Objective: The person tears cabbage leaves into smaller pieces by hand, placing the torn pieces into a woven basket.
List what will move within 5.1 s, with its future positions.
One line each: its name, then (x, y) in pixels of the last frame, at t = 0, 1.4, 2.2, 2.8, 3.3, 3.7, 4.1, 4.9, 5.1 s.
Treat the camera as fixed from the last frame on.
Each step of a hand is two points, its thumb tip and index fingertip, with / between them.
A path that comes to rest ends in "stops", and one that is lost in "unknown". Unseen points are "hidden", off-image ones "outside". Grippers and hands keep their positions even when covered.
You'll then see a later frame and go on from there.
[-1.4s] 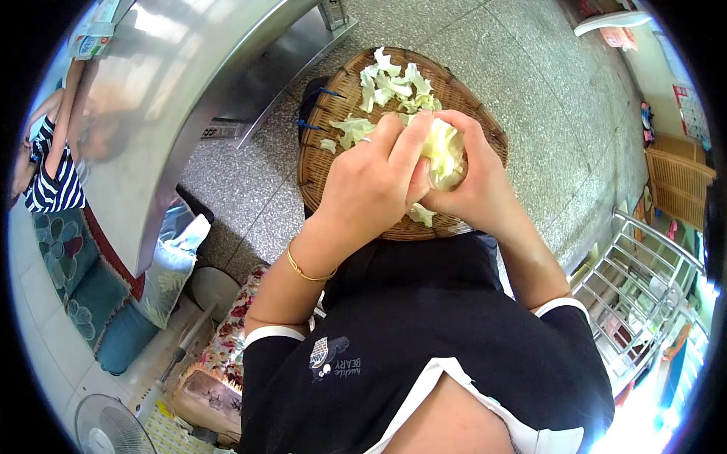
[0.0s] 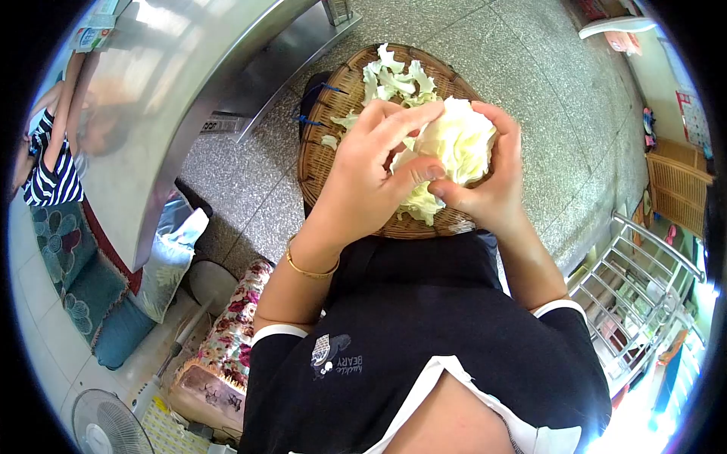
pale cabbage head: (457, 142) (487, 140) (460, 152) (472, 154) (476, 145) (460, 144) (452, 146) (462, 144) (464, 142)
left hand: (432, 157)/(433, 112) (429, 168)/(437, 131) (443, 173)/(435, 170) (430, 177)/(422, 158) (434, 189)/(419, 147) (436, 192)/(451, 179) (422, 173)/(434, 169) (416, 218)/(410, 187) (438, 182)/(423, 148)
right hand: (427, 184)/(472, 106) (538, 124)/(452, 99) (505, 130)/(433, 120) (513, 133)/(426, 124) (554, 144)/(451, 109) (509, 139)/(443, 114) (497, 127)/(438, 112) (520, 122)/(435, 105) (520, 139)/(436, 98)

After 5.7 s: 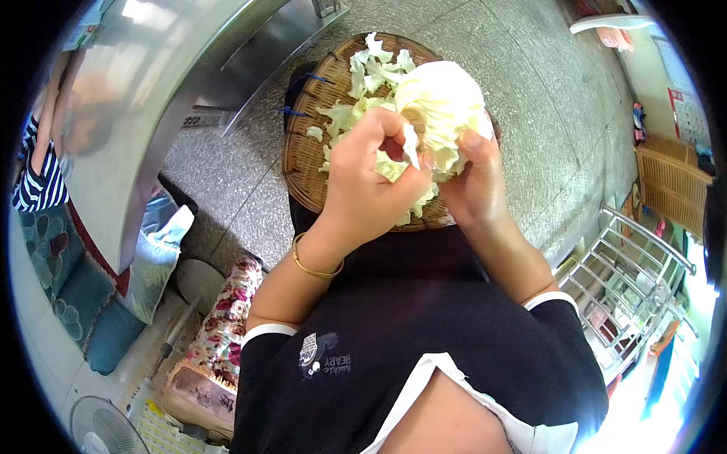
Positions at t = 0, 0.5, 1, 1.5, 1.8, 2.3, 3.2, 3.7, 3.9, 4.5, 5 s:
pale cabbage head: (443, 111) (516, 78) (441, 162) (438, 192) (432, 186) (452, 132) (506, 129) (500, 126) (483, 159) (413, 212) (413, 212)
thick white cabbage leaf piece: (409, 145) (390, 187) (372, 138) (382, 114) stops
small cabbage rib piece: hidden hidden hidden hidden hidden hidden hidden (338, 123) (356, 123) (407, 166) (410, 154)
left hand: (426, 156)/(411, 143) (421, 199)/(410, 195) (374, 144)/(382, 136) (393, 177)/(400, 156) (386, 178)/(392, 166) (377, 158)/(375, 149) (355, 121)/(352, 119) (330, 136)/(332, 110) (345, 126)/(352, 105) (397, 174)/(391, 169) (401, 161)/(395, 161)
right hand: (457, 133)/(444, 93) (524, 90)/(478, 60) (489, 188)/(409, 127) (473, 216)/(419, 158) (460, 190)/(416, 157) (500, 126)/(427, 101) (550, 135)/(493, 97) (550, 136)/(490, 96) (549, 142)/(471, 108) (406, 173)/(398, 175) (411, 159)/(409, 162)

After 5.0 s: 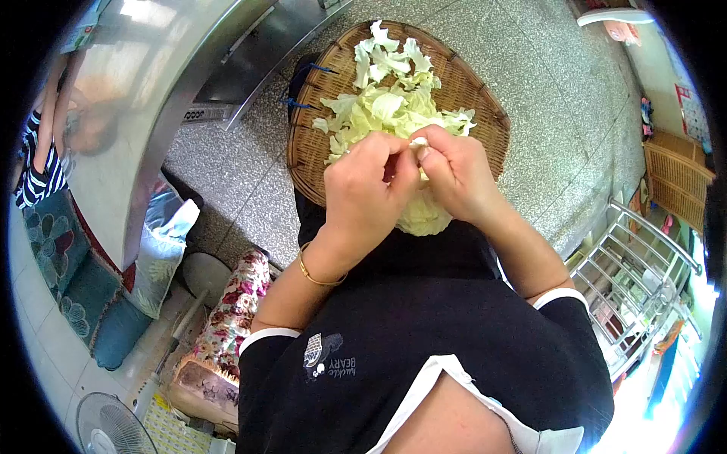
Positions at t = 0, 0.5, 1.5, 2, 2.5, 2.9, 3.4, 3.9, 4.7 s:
pale cabbage head: (423, 208) (423, 208) (423, 208) (423, 208) (419, 164) (390, 146) (383, 152) (385, 162) (358, 132)
pale green cabbage leaf: hidden hidden hidden hidden hidden hidden hidden (431, 134) (418, 120)
left hand: (409, 152)/(402, 152) (415, 151)/(410, 147) (414, 148)/(410, 140) (359, 163)/(354, 155) (434, 202)/(409, 118) (365, 151)/(368, 98) (391, 187)/(364, 130) (401, 201)/(390, 178) (389, 167)/(332, 112)
right hand: (419, 151)/(417, 153) (423, 150)/(418, 146) (426, 139)/(424, 145) (462, 172)/(448, 135) (446, 192)/(434, 140) (439, 166)/(435, 135) (418, 152)/(410, 120) (417, 135)/(398, 106) (395, 144)/(388, 97)

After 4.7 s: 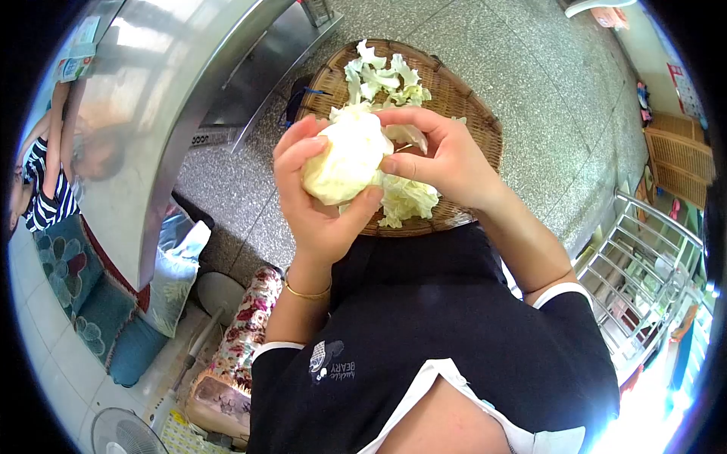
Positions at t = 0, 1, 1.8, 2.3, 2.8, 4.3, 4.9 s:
pale cabbage head: (345, 157) (337, 165) (378, 215) stops
pale green cabbage leaf: (404, 137) (414, 156) (412, 136) (379, 135) (413, 133) (398, 153) (411, 144)
left hand: (379, 185)/(321, 139) (315, 186)/(296, 143) (426, 138)/(401, 109) (370, 142)/(363, 118) (410, 135)/(407, 126) (385, 149)/(380, 142) (399, 146)/(398, 140)
right hand: (383, 163)/(375, 118) (409, 154)/(388, 131) (458, 128)/(410, 106) (433, 122)/(415, 96) (417, 140)/(414, 114) (406, 154)/(394, 149) (404, 148)/(402, 150)

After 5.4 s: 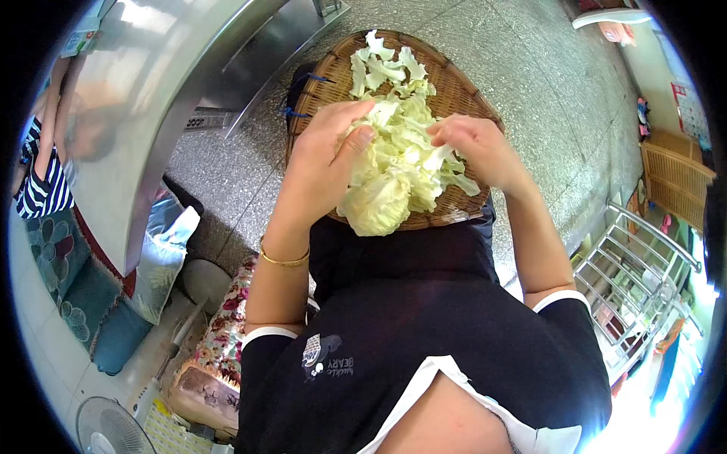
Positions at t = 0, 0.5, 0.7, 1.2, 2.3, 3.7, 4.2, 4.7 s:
pale cabbage head: (376, 204) (376, 204) (376, 204) (376, 204) (376, 204) (376, 204) (376, 204) (390, 186)
thick white cabbage leaf piece: (381, 112) (396, 125) (398, 129) (401, 122) (420, 134) (423, 146) hidden hidden
left hand: (364, 129)/(368, 109) (383, 126)/(376, 103) (394, 123)/(388, 111) (388, 101)/(396, 101) (411, 121)/(404, 139) (421, 159)/(408, 159) (352, 165)/(339, 162) (374, 197)/(369, 152)
right hand: (448, 132)/(435, 139) (407, 127)/(412, 117) (411, 132)/(418, 125) (423, 122)/(429, 115) (414, 155)/(412, 140) (420, 144)/(415, 132) (439, 170)/(435, 157) (418, 188)/(404, 135)

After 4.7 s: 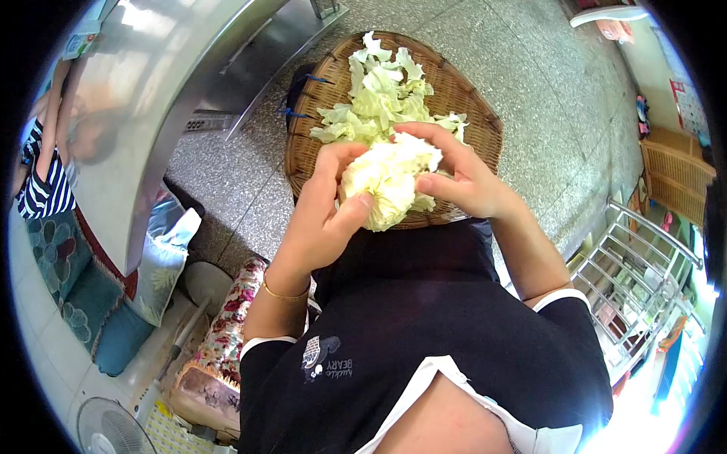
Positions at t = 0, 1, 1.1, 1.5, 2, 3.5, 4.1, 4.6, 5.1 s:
pale cabbage head: (386, 182) (424, 168) (422, 161) (395, 133) (389, 152) (356, 169) (374, 137) (375, 159) (395, 148)
white cabbage core: hidden (456, 154) (455, 147) (442, 123) (448, 142) (456, 184) (455, 89) outside (489, 188)
left hand: (372, 194)/(366, 151) (465, 192)/(406, 145) (459, 180)/(405, 138) (428, 154)/(375, 97) (409, 169)/(384, 114) (307, 112)/(364, 121) (412, 124)/(383, 100) (371, 134)/(375, 107) (363, 96)/(397, 96)
right hand: (415, 185)/(401, 133) (434, 157)/(431, 132) (434, 145)/(429, 125) (426, 119)/(419, 112) (449, 116)/(432, 137) (454, 192)/(447, 176) (448, 81)/(450, 66) outside (504, 177)/(500, 175)

